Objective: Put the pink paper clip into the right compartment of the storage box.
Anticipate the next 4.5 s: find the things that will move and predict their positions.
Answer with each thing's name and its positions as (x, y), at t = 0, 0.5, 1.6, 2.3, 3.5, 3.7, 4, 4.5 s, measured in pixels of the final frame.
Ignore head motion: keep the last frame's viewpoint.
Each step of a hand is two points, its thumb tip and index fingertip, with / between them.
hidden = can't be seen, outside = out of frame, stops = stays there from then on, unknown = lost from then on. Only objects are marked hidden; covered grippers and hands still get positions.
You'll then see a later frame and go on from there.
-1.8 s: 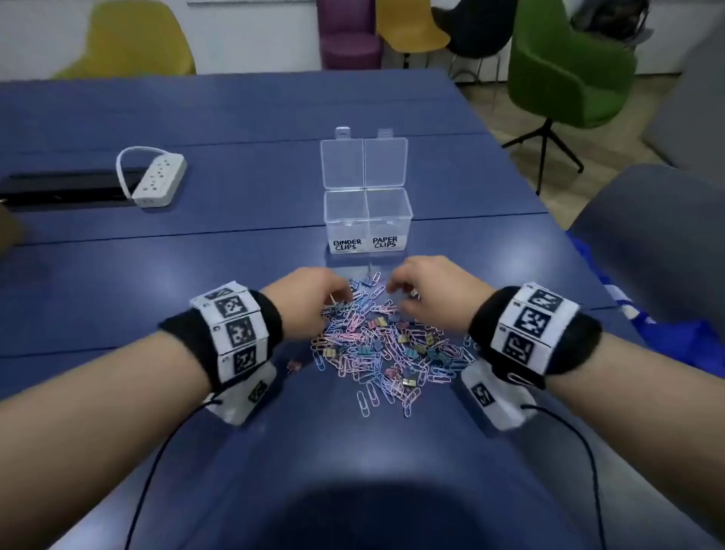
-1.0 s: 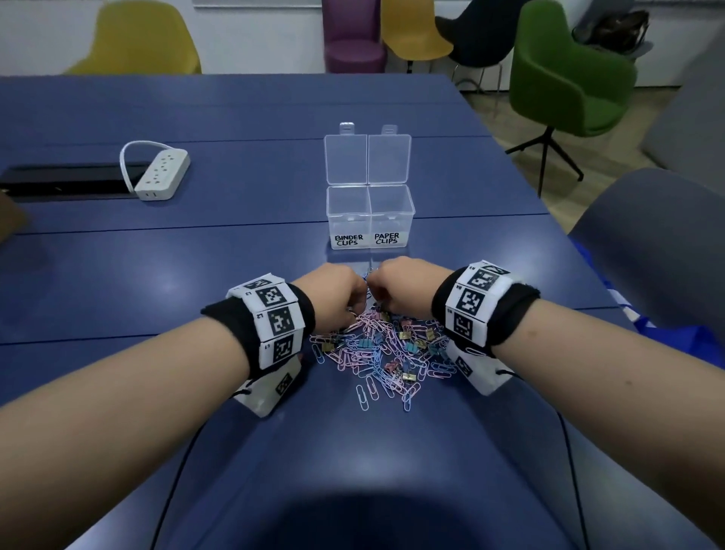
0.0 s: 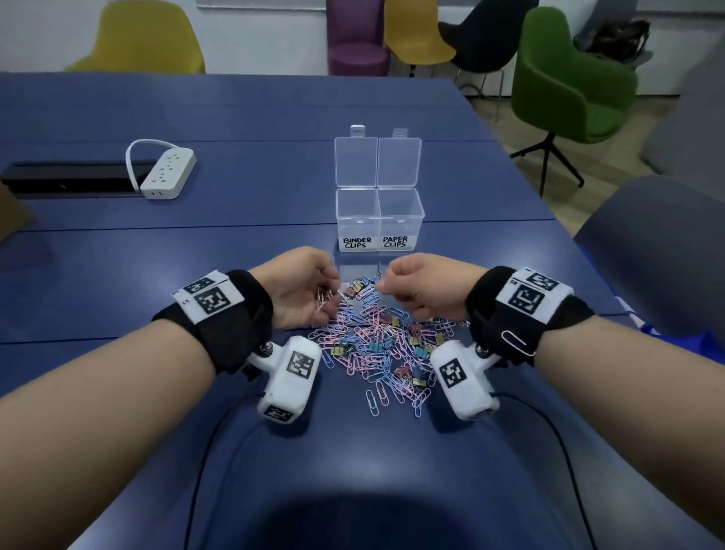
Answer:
small bunch of pink paper clips: (324, 299) hidden (381, 216) hidden (399, 234) stops
small bunch of pink paper clips: (381, 284) hidden (438, 216) (420, 179) (400, 230) stops
left hand: (337, 286)/(335, 288) (348, 331)/(341, 308) (385, 212)/(378, 220) (401, 179)/(399, 195) (369, 226)/(376, 222) (371, 227)/(381, 232) (354, 248)/(358, 256) (374, 223)/(381, 223)
right hand: (375, 287)/(390, 292) (367, 325)/(371, 299) (433, 213)/(440, 213) (417, 190)/(423, 191) (416, 187)/(410, 192) (433, 210)/(422, 213) (433, 219)/(422, 211) (423, 203)/(418, 197)

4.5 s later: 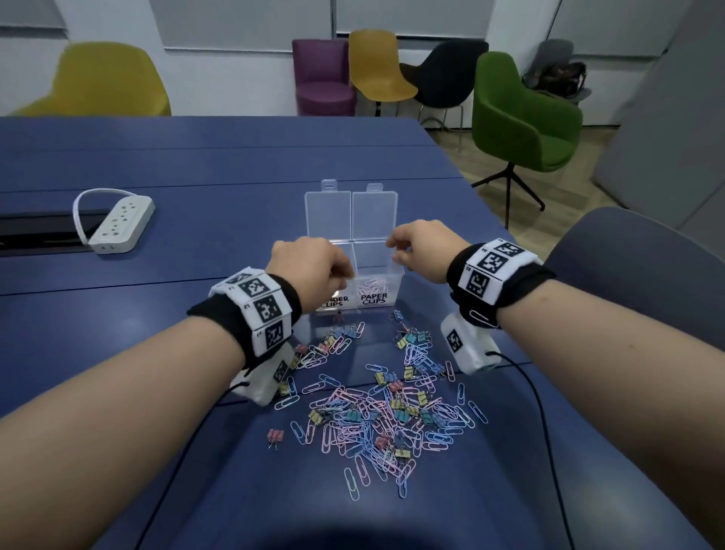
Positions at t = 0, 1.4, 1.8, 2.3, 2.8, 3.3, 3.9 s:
bunch of pink and blue paper clips: hidden hidden (445, 385) (460, 373) (452, 372) hidden hidden
left hand: (345, 274)/(353, 273) (359, 395)/(374, 384) (387, 411)/(384, 382) (375, 375)/(379, 376) (341, 347)/(358, 347) (370, 427)/(362, 374) (379, 386)/(372, 379)
right hand: (395, 250)/(389, 242) (452, 396)/(443, 397) (451, 391)/(452, 390) (463, 378)/(456, 374) (468, 364)/(449, 366) (432, 406)/(425, 372) (438, 377)/(443, 379)

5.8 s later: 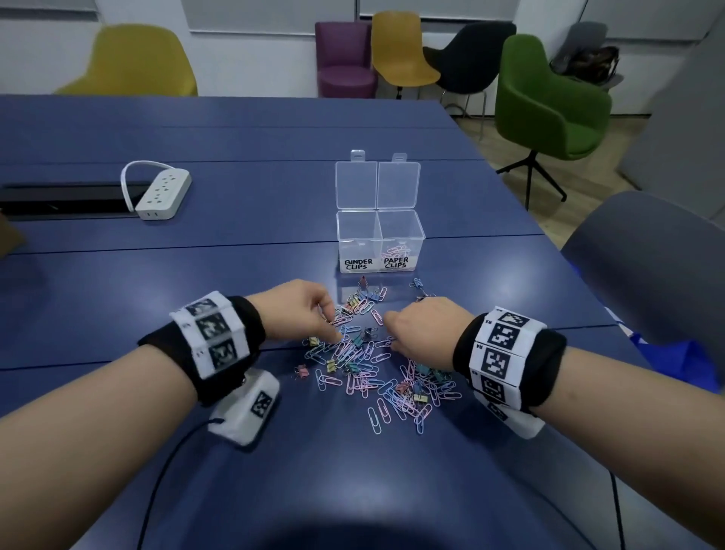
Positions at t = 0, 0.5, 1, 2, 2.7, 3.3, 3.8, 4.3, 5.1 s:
bunch of pink and blue paper clips: hidden hidden (439, 302) hidden hidden hidden (399, 311) (406, 308) (385, 297)
bunch of pink paper clips: (338, 316) (336, 314) (335, 313) hidden hidden hidden (355, 308) (369, 311) (363, 308)
left hand: (341, 336)/(329, 324) (351, 342)/(341, 332) (327, 302)/(329, 309) (365, 329)/(338, 316) (356, 328)/(348, 332) (360, 348)/(348, 333) (343, 311)/(340, 317) (364, 321)/(361, 318) (354, 318)/(363, 323)
right hand: (394, 332)/(397, 327) (412, 310)/(421, 317) (423, 287)/(422, 291) (385, 300)/(394, 312) (390, 335)/(388, 323) (375, 337)/(378, 325) (394, 309)/(406, 320) (405, 305)/(394, 300) (380, 310)/(388, 312)

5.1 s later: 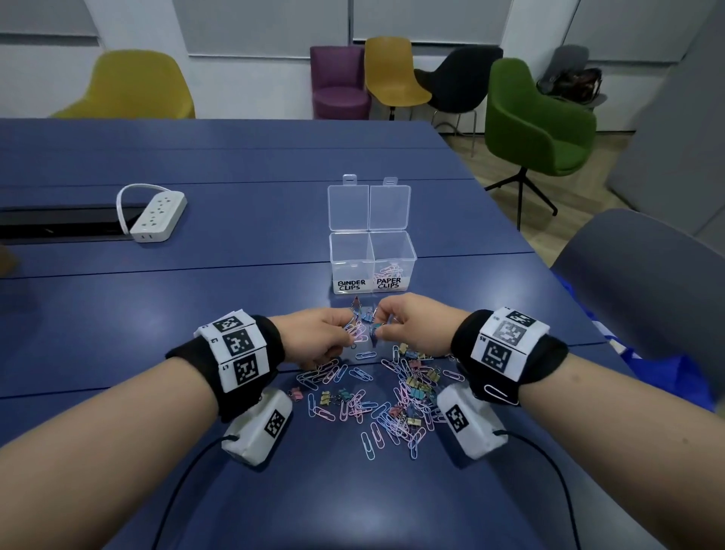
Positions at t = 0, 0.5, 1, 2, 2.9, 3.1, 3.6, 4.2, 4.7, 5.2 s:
bunch of pink paper clips: (356, 329) (362, 328) (352, 322) (388, 271) stops
left hand: (347, 340)/(356, 345) (357, 341)/(370, 340) (366, 306)/(370, 319) (352, 256)/(366, 256) (403, 371)/(403, 360) (413, 430)/(407, 399) (419, 408)/(419, 397) (340, 351)/(333, 352) (297, 343)/(285, 346) (330, 343)/(329, 334)
right hand: (372, 332)/(380, 333) (363, 328)/(374, 340) (405, 322)/(420, 320) (392, 233)/(393, 239) (453, 342)/(442, 344) (440, 400)/(442, 378) (441, 374)/(435, 382) (427, 381)/(412, 371) (408, 358)/(402, 366) (391, 301)/(390, 309)

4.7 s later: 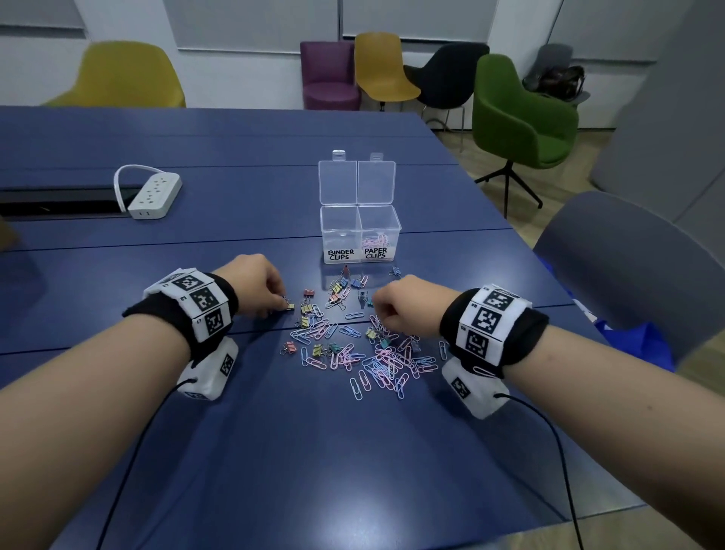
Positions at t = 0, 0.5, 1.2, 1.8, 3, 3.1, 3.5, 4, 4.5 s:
left hand: (291, 305)/(279, 307) (321, 300)/(320, 294) (392, 388)/(396, 351) (392, 365)/(395, 361) (350, 306)/(359, 314) (365, 302)/(355, 312) (362, 394)/(358, 339) (371, 374)/(360, 342) (377, 328)/(361, 329)
right hand: (393, 314)/(387, 321) (377, 265)/(376, 273) (432, 373)/(409, 351) (428, 359)/(416, 350) (425, 323)/(431, 328) (429, 336)/(416, 349) (391, 387)/(401, 332) (398, 346)/(393, 341) (412, 318)/(409, 316)

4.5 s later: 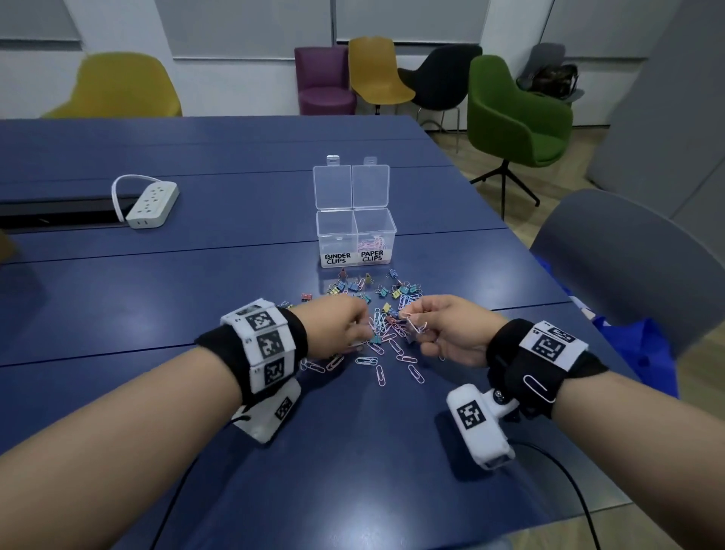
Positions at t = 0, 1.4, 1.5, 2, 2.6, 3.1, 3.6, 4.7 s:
left hand: (374, 330)/(359, 331) (309, 302)/(316, 322) (312, 306)/(319, 326) (305, 302)/(324, 317) (334, 342)/(325, 319) (331, 342)/(323, 330) (330, 329)/(320, 330) (331, 271)/(334, 274)
right hand: (409, 319)/(405, 318) (347, 339)/(351, 328) (352, 333)/(354, 328) (407, 290)/(411, 297) (392, 320)/(371, 306) (376, 322)/(376, 313) (374, 324)/(387, 319) (378, 328)/(393, 327)

